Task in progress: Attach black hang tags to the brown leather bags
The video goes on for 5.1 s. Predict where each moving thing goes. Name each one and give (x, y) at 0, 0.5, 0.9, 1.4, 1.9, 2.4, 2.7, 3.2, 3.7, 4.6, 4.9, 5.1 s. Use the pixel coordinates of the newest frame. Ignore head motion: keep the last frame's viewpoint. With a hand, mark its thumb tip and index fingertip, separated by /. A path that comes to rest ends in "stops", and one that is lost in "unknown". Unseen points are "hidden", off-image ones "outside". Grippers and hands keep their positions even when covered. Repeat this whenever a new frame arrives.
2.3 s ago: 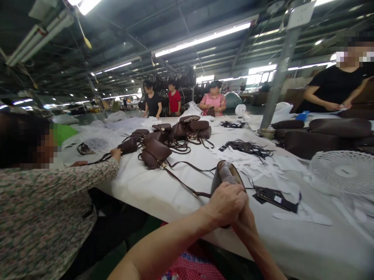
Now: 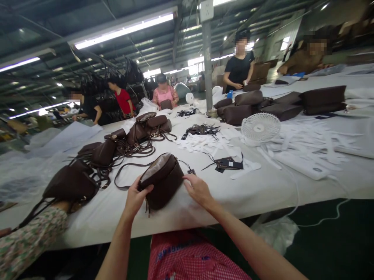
black hang tag: (192, 173) (196, 178) (202, 212) (162, 259) hidden hidden hidden hidden hidden hidden hidden hidden
left hand: (153, 184)/(148, 173) (144, 208)/(139, 197) (186, 218)/(186, 203) (166, 229)/(170, 235) (148, 208)/(146, 197) (147, 201)/(149, 193) (147, 202)/(150, 197) (139, 201)/(144, 202) (133, 206)/(138, 205) (134, 200)/(134, 200) stops
right hand: (185, 182)/(181, 179) (197, 177)/(193, 173) (196, 214)/(179, 218) (161, 244)/(152, 226) (139, 194)/(146, 195) (142, 187)/(150, 186) (143, 187)/(149, 187) (142, 192)/(145, 191) (137, 198)/(143, 197) (137, 192)/(142, 194) (135, 196)/(141, 196) (136, 195)/(141, 195)

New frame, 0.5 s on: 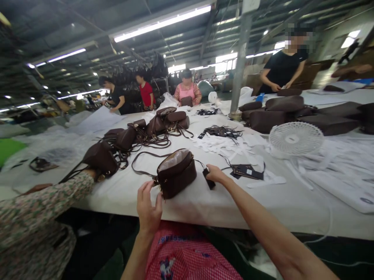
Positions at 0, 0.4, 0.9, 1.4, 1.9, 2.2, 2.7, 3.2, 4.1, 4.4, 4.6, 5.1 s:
black hang tag: (209, 178) (216, 208) (172, 239) hidden hidden hidden hidden hidden hidden hidden hidden hidden
left hand: (158, 193)/(155, 182) (198, 211)/(199, 197) (176, 216)/(179, 222) (161, 194)/(159, 184) (160, 188)/(162, 181) (160, 188)/(163, 184) (153, 186)/(158, 188) (148, 189)/(152, 189) (149, 184)/(149, 184) stops
right hand: (210, 177)/(206, 173) (210, 208)/(191, 209) (171, 226)/(164, 210) (156, 178)/(161, 182) (159, 173)/(165, 174) (159, 174)/(164, 175) (157, 178)/(159, 179) (152, 183)/(157, 183) (153, 178)/(156, 180) (151, 181)/(156, 182) stops

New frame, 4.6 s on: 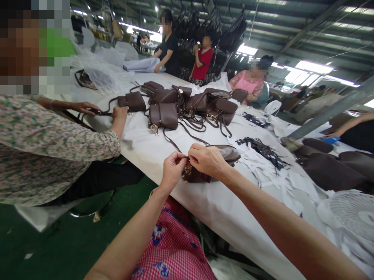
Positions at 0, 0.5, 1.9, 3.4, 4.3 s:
brown leather bag with open zipper: (209, 164) (209, 164) (209, 164) hidden (216, 172)
left hand: (189, 159)/(186, 160) (189, 157)/(186, 158) (184, 157)/(180, 157) (185, 159)/(184, 157) (180, 173)/(181, 178)
right hand: (191, 156)/(192, 158) (189, 154)/(192, 157) (203, 166)/(190, 162) unknown

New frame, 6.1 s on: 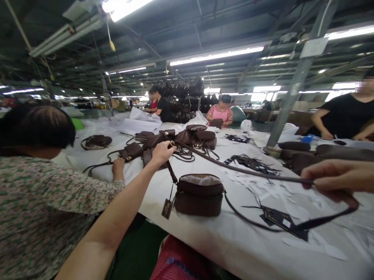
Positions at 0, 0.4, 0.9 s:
left hand: (176, 148)/(173, 149) (184, 151)/(184, 153) (177, 155)/(174, 154)
right hand: (299, 179)/(302, 187) (215, 169)/(211, 153) (186, 150)/(191, 150)

